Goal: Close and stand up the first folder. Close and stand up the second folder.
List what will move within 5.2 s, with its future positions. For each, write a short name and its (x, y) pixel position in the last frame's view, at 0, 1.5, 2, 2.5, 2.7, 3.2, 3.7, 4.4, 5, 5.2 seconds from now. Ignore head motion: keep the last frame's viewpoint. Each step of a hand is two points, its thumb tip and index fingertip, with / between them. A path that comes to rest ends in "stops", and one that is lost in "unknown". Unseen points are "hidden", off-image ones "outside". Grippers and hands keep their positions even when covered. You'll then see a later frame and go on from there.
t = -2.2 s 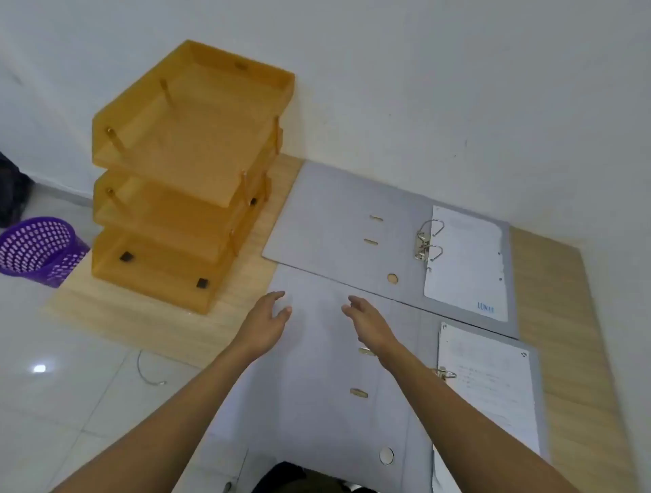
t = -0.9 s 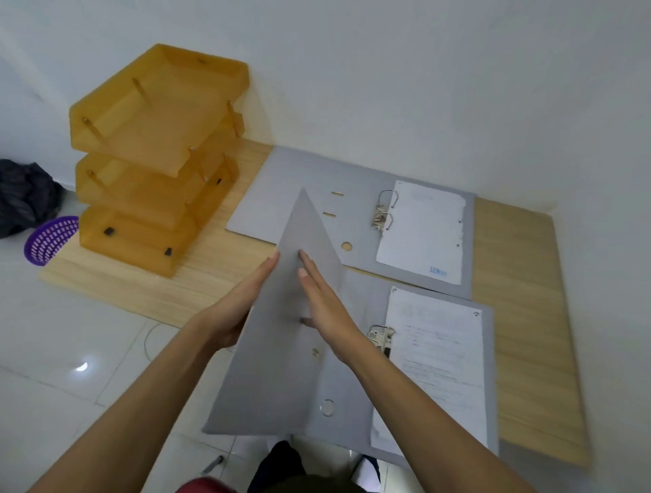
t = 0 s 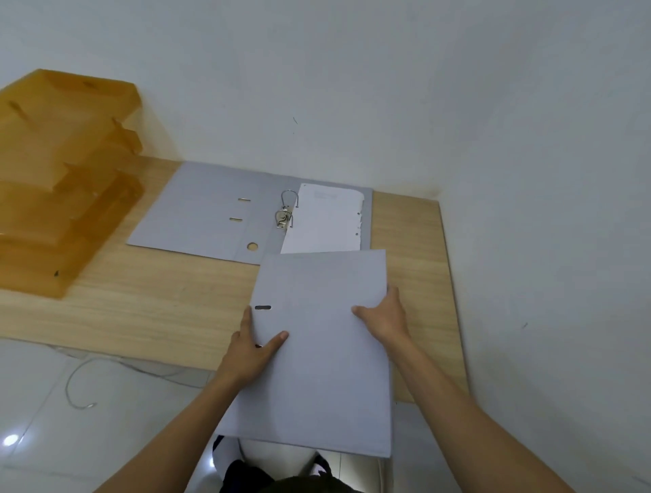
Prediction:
grey lever arch folder: (320, 351) (352, 333) (397, 238) (433, 237) (448, 229) (462, 206) (469, 200) (464, 200) (468, 207) (468, 207)
left hand: (288, 331)/(252, 306) (344, 291)/(363, 303) (392, 285)/(391, 236) (440, 265)/(425, 194) (451, 256)/(443, 186) (468, 223)/(461, 179) (482, 218)/(466, 178) (460, 217)/(454, 197) (298, 220)/(301, 215) (230, 239)/(229, 233)
right hand: (352, 308)/(377, 288) (358, 288)/(369, 284) (406, 216)/(416, 187) (473, 223)/(480, 199) (484, 227)/(488, 206) (501, 207)/(496, 199) (490, 212)/(507, 206) (492, 214)/(504, 209) (334, 228)/(334, 225) (278, 241)/(277, 238)

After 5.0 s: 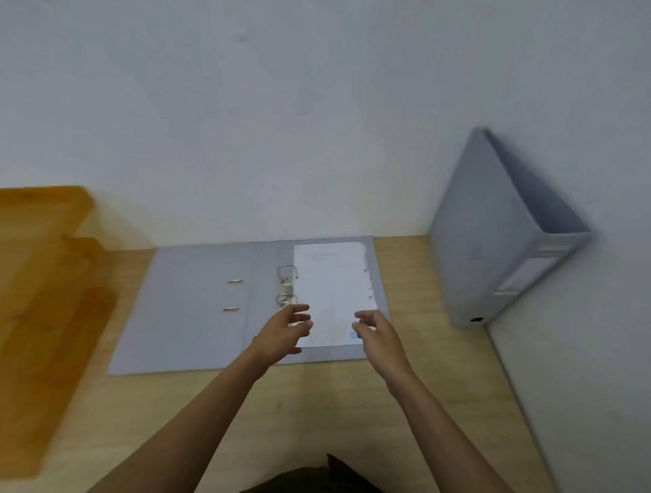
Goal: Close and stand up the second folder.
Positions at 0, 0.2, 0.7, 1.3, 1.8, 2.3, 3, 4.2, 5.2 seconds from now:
grey lever arch folder: (254, 303) (254, 303) (263, 313) (264, 319) (238, 326) (296, 309) (330, 332) (382, 246) (467, 247)
left hand: (311, 321)/(310, 308) (233, 354)/(228, 341) (213, 390)/(213, 360) (132, 374)/(123, 370) (111, 311)/(133, 288) (261, 323)/(254, 304) (292, 387)/(271, 363) (398, 333)/(392, 283) (480, 303)/(451, 232)
right hand: (356, 323)/(353, 315) (291, 348)/(287, 339) (233, 367)/(235, 346) (201, 380)/(219, 360) (141, 286)/(144, 280) (293, 282)/(300, 227) (346, 393)/(348, 353) (400, 292)/(414, 245) (515, 284)/(513, 276)

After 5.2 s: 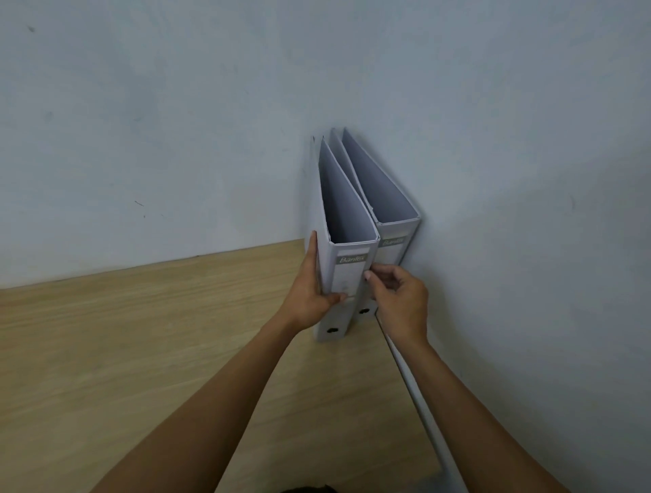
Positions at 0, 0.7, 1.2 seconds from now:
left hand: (345, 297)/(312, 232) (346, 283)/(311, 223) (321, 284)/(310, 251)
right hand: (368, 274)/(368, 267) (366, 257)/(367, 266) (362, 257)/(364, 268)

